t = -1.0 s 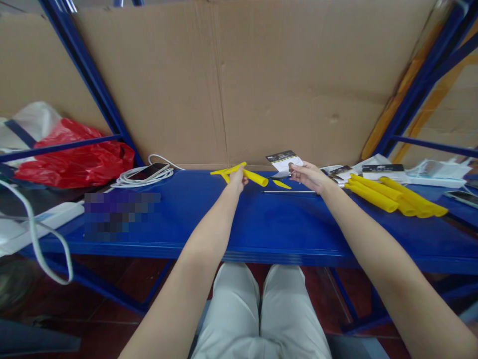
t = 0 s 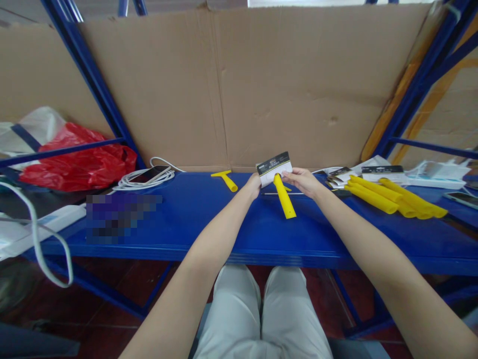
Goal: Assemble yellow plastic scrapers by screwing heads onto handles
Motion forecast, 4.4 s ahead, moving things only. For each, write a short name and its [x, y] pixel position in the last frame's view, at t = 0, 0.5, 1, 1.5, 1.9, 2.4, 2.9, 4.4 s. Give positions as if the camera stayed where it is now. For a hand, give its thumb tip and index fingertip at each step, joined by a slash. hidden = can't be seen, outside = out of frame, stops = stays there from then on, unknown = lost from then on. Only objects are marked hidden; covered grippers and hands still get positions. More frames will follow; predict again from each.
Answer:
yellow plastic scraper: [283, 194] [292, 190] [296, 194] [294, 197] [294, 198] [295, 199] [296, 201] [350, 183]
black and white packaging card: [274, 169] [281, 163] [277, 166] [269, 169] [268, 172] [269, 177] [268, 180] [319, 158]
left hand: [270, 169]/[274, 168] [268, 158]/[273, 163] [270, 168]/[272, 171] [264, 170]/[264, 168] [262, 173]/[257, 163] [260, 176]/[256, 164] [257, 178]/[258, 168] [258, 187]/[259, 183]
right hand: [279, 173]/[281, 171] [285, 165]/[292, 167] [277, 174]/[285, 159] [277, 182]/[272, 174] [277, 185]/[272, 178] [278, 188]/[272, 183] [277, 189]/[272, 184] [325, 168]/[320, 166]

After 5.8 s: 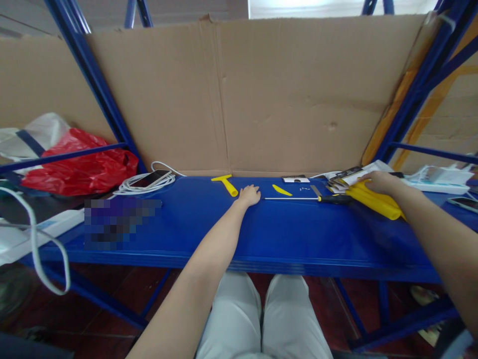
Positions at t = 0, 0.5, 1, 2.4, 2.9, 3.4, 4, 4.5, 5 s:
yellow T-shaped scraper handle: [228, 184] [228, 184] [228, 184] [242, 183] [260, 188] [257, 191] [253, 193] stops
left hand: [259, 192]/[260, 188] [258, 191]/[259, 188] [258, 191]/[258, 188] [245, 190]/[244, 183] [255, 195]/[255, 188] [260, 196]/[266, 187] [261, 193]/[263, 188] stops

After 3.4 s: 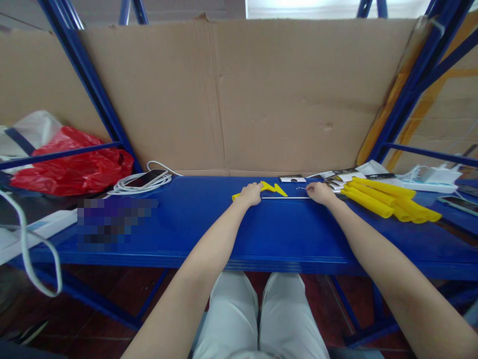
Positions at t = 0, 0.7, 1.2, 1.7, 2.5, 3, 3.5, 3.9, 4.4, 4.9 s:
yellow T-shaped scraper handle: [254, 190] [250, 192] [250, 193] [250, 193] [265, 192] stops
metal scraper blade: [312, 190] [313, 191] [310, 190] [310, 185] [287, 180] stops
left hand: [256, 196]/[263, 186] [258, 193]/[260, 187] [258, 193]/[261, 188] [258, 193]/[260, 190] [273, 190]/[275, 190] [274, 191]/[276, 191] [273, 189]/[276, 190] [273, 190]/[276, 190] [273, 190]/[283, 186] [274, 190]/[285, 185]
right hand: [309, 190]/[304, 191] [321, 194]/[316, 190] [307, 190]/[317, 191] [311, 190]/[316, 192] [286, 184]/[293, 188] [284, 187]/[291, 189] [281, 185]/[292, 188] [281, 186]/[287, 189] [282, 186]/[288, 188] [286, 186]/[289, 186]

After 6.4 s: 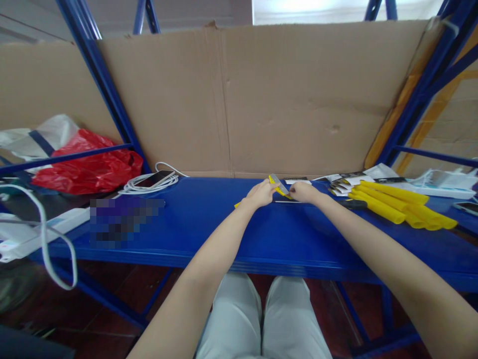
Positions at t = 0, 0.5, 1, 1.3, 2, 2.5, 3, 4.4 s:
yellow scraper head plate: [289, 192] [291, 189] [293, 186] [298, 177] [296, 177] [287, 187] stops
left hand: [273, 190]/[280, 184] [272, 191]/[276, 190] [273, 192]/[278, 188] [274, 192]/[278, 187] [275, 193]/[277, 179] [281, 195]/[282, 179] stops
right hand: [289, 194]/[289, 197] [286, 194]/[287, 193] [296, 185]/[295, 187] [297, 173]/[299, 176] [295, 177]/[296, 176] [279, 181]/[288, 187] [280, 184]/[289, 188] [284, 183]/[286, 186]

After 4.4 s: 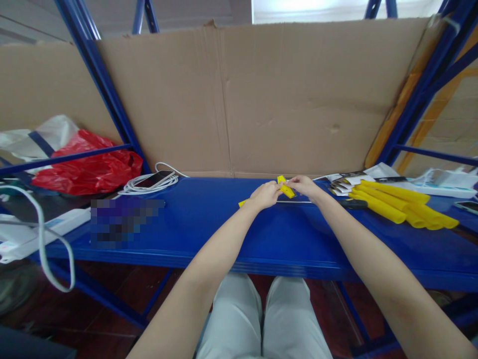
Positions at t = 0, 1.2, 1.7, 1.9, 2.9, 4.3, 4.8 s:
yellow scraper head plate: [286, 186] [289, 185] [291, 189] [290, 191] [292, 195] [287, 187] [285, 186]
left hand: [280, 192]/[282, 189] [282, 191]/[284, 191] [283, 194]/[288, 188] [283, 195]/[287, 191] [286, 198]/[289, 196] [281, 193]/[284, 191] [274, 194]/[279, 182]
right hand: [284, 183]/[286, 186] [284, 179]/[289, 183] [308, 184]/[305, 185] [310, 191]/[303, 189] [298, 185]/[296, 188] [283, 189]/[284, 187] [281, 186]/[284, 187]

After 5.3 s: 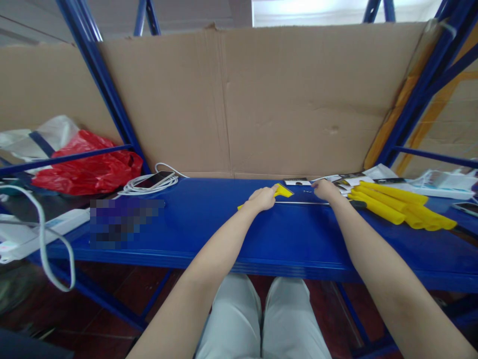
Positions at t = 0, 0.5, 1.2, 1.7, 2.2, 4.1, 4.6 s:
yellow T-shaped scraper handle: [264, 197] [262, 201] [263, 200] [267, 200] [264, 198] [253, 186] [236, 192]
yellow scraper head plate: [283, 190] [280, 195] [281, 194] [280, 180] [276, 177] [256, 166] [239, 170]
left hand: [271, 198]/[277, 186] [270, 200]/[276, 193] [270, 201]/[276, 192] [279, 194]/[281, 191] [277, 190]/[276, 186] [261, 176]/[259, 172] [244, 180]/[242, 176]
right hand: [315, 191]/[309, 187] [314, 194]/[308, 193] [307, 193]/[305, 194] [302, 190]/[299, 193] [280, 182]/[285, 184] [294, 194]/[295, 187] [342, 208]/[337, 201]

